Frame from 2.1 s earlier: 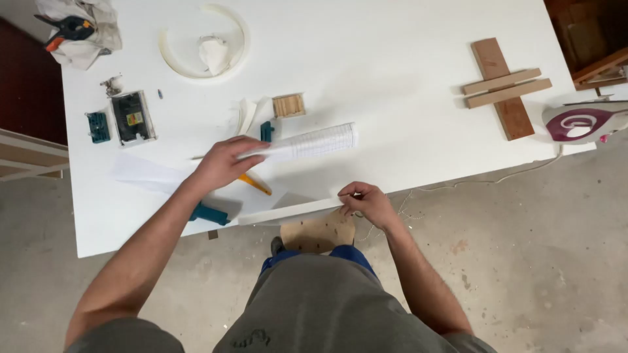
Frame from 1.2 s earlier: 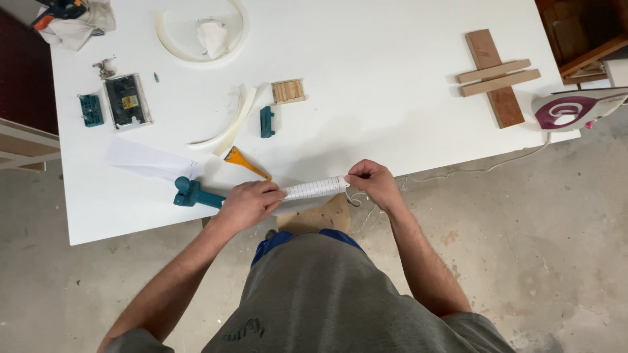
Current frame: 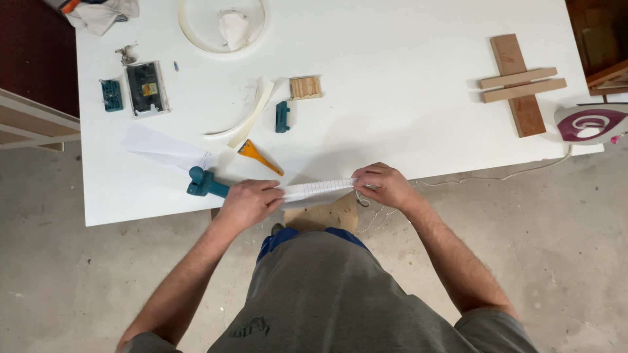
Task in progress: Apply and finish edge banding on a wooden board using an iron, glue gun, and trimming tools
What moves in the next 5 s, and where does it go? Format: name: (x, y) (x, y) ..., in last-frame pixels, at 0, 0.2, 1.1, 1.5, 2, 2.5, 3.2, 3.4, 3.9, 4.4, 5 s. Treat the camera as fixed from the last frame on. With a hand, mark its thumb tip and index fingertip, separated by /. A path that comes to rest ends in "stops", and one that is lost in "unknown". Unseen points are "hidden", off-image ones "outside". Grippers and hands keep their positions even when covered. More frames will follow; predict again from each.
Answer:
folded printed paper sheet: (299, 190) (323, 187) (324, 184) (320, 187) (323, 184) (318, 183) (300, 189) (299, 188) (271, 191) (257, 193) (293, 189)
white and purple iron: (594, 123) (594, 123) (608, 122) (578, 139) (378, 196) (341, 197) (329, 202) (314, 205) (253, 218) (207, 228) (296, 209)
left hand: (282, 199)/(283, 194) (316, 194)/(317, 192) (320, 192)/(325, 186) (315, 192)/(317, 189) (315, 187)/(315, 188) (314, 188)/(308, 186) (271, 200)/(263, 186) stops
right hand: (357, 186)/(357, 188) (354, 187)/(353, 187) (588, 134)/(608, 133) (579, 156)/(592, 148) (379, 185)/(395, 177) (357, 181)/(375, 171) (347, 183)/(366, 170) (335, 184)/(354, 171) (288, 192)/(312, 180) (254, 194)/(276, 182) (322, 185)/(344, 171)

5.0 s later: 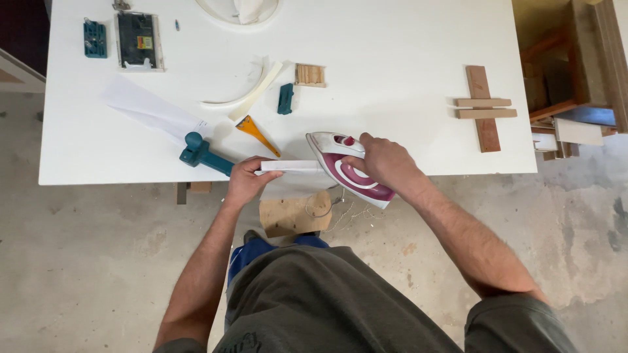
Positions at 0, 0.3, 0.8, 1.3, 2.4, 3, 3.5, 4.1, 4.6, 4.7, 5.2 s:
folded printed paper sheet: (306, 167) (314, 167) (313, 168) (291, 166) (267, 167) (315, 167) (298, 167) (263, 167) (277, 166) (293, 167) (317, 167)
white and purple iron: (348, 169) (384, 168) (383, 166) (334, 167) (296, 168) (382, 164) (351, 165) (294, 169) (320, 166) (339, 165) (395, 163)
right hand: (348, 160)/(366, 151) (380, 162)/(396, 154) (376, 161)/(391, 153) (329, 160)/(347, 151) (295, 164)/(312, 149) (379, 160)/(393, 150) (342, 164)/(355, 151) (289, 165)/(305, 149) (311, 163)/(327, 147) (332, 161)/(346, 147) (386, 159)/(400, 149)

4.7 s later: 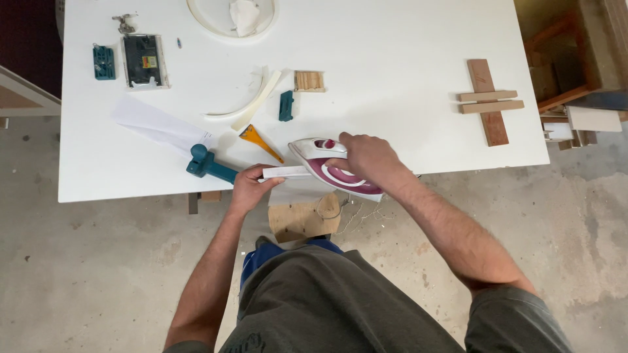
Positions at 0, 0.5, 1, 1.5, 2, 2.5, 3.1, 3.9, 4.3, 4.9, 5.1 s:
folded printed paper sheet: (294, 172) (317, 172) (290, 172) (267, 173) (273, 173) (314, 174) (292, 179) (295, 165) (242, 95) (185, 67) (185, 67)
white and purple iron: (334, 168) (388, 164) (329, 167) (287, 172) (305, 169) (402, 162) (552, 130) (529, 138) (534, 128) stops
small wooden block: (309, 80) (309, 80) (309, 80) (309, 80) (309, 80) (309, 80) (309, 80) (309, 80) (309, 80) (309, 80) (296, 77)
left hand: (283, 181)/(279, 170) (284, 182)/(279, 170) (282, 181)/(277, 171) (280, 180)/(276, 173) (282, 181)/(278, 172) (279, 181)/(274, 170) (273, 181)/(261, 166) (249, 162)/(245, 155) (192, 111)/(185, 103) (183, 114)/(176, 109) (209, 169)/(208, 165)
right hand: (331, 164)/(345, 149) (386, 159)/(399, 148) (323, 163)/(340, 151) (283, 168)/(298, 150) (300, 165)/(315, 148) (396, 159)/(409, 148) (541, 140)/(552, 148) (529, 141)/(538, 145) (445, 144)/(445, 143) (309, 88)/(309, 88) (303, 83)/(303, 71)

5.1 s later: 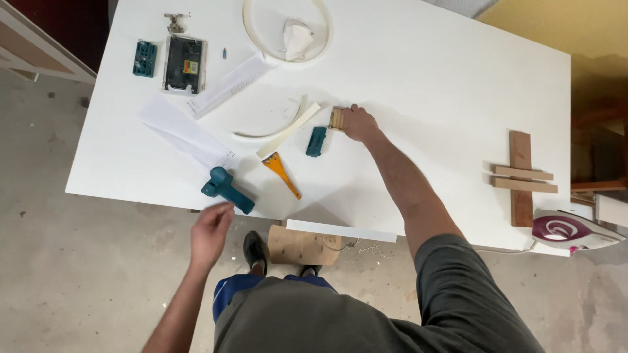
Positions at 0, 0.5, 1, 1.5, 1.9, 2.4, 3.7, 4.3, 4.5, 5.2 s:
small wooden block: (339, 119) (351, 117) (402, 237) (339, 234) (297, 227) (360, 242) (293, 225) (381, 241) (401, 243) (350, 128)
left hand: (231, 210)/(231, 203) (288, 245)/(273, 215) (319, 235)/(310, 220) (317, 233)/(308, 221) (312, 230)/(306, 215) (318, 235)/(310, 223) (311, 231)/(302, 216) (317, 235)/(308, 223) (318, 235)/(309, 224) (298, 221)/(302, 213)
right hand: (345, 127)/(347, 114) (349, 132)/(355, 107) (399, 257)/(394, 225) (336, 252)/(332, 219) (294, 247)/(294, 211) (360, 260)/(358, 227) (286, 244)/(291, 208) (382, 256)/(376, 226) (404, 260)/(398, 232) (348, 141)/(353, 119)

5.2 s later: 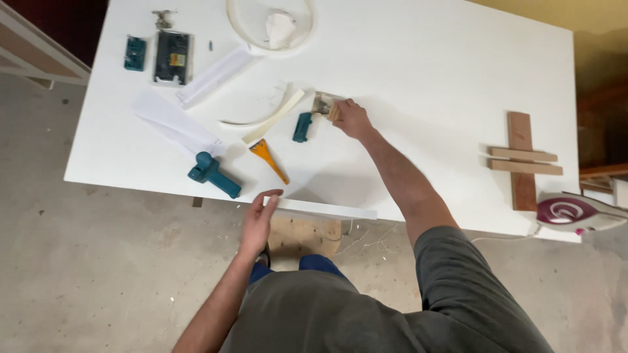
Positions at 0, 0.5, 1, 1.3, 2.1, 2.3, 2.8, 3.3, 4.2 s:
teal end trimmer with handle: (212, 174) (212, 174) (213, 176) (231, 230) (265, 217) (269, 207) (269, 202) (268, 205) (219, 234)
left hand: (274, 196)/(280, 190) (272, 192)/(279, 189) (204, 179)/(194, 170) (227, 236)/(212, 227) (265, 227)/(248, 222) (270, 218)/(252, 213) (266, 185)/(260, 193) (276, 200)/(258, 195) (224, 248)/(215, 206)
right hand: (334, 124)/(338, 103) (319, 132)/(322, 117) (261, 241)/(272, 242) (248, 262)/(252, 220) (279, 234)/(283, 194) (282, 224)/(286, 196) (277, 218)/(282, 199) (268, 223)/(283, 199) (256, 265)/(261, 220)

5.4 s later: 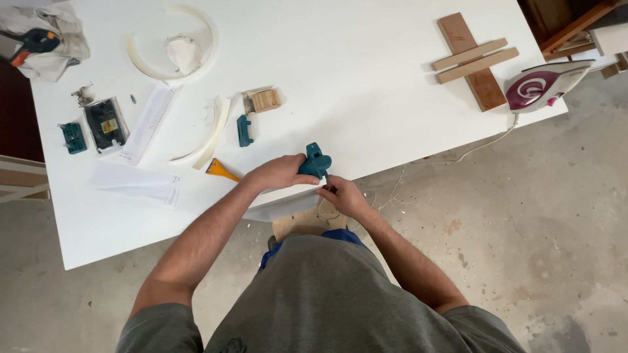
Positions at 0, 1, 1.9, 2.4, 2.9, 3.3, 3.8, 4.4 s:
teal end trimmer with handle: (313, 164) (319, 180) (239, 203) (103, 266) (110, 190) (98, 190) (101, 198) (101, 198)
white edge-banded board: (282, 197) (282, 197) (282, 197) (282, 197) (282, 197) (253, 198) (261, 238) (354, 344)
left hand: (321, 182)/(303, 170) (314, 195)/(305, 180) (238, 208)/(225, 185) (130, 269)/(123, 273) (124, 201)/(112, 204) (126, 199)/(100, 205) (249, 226)/(247, 231) (331, 292)/(327, 295)
right hand: (317, 193)/(328, 190) (320, 186)/(321, 173) (261, 166)/(248, 184) (189, 287)/(196, 279) (335, 185)/(328, 175) (330, 180)/(310, 187) (328, 207)/(305, 214) (443, 304)/(408, 306)

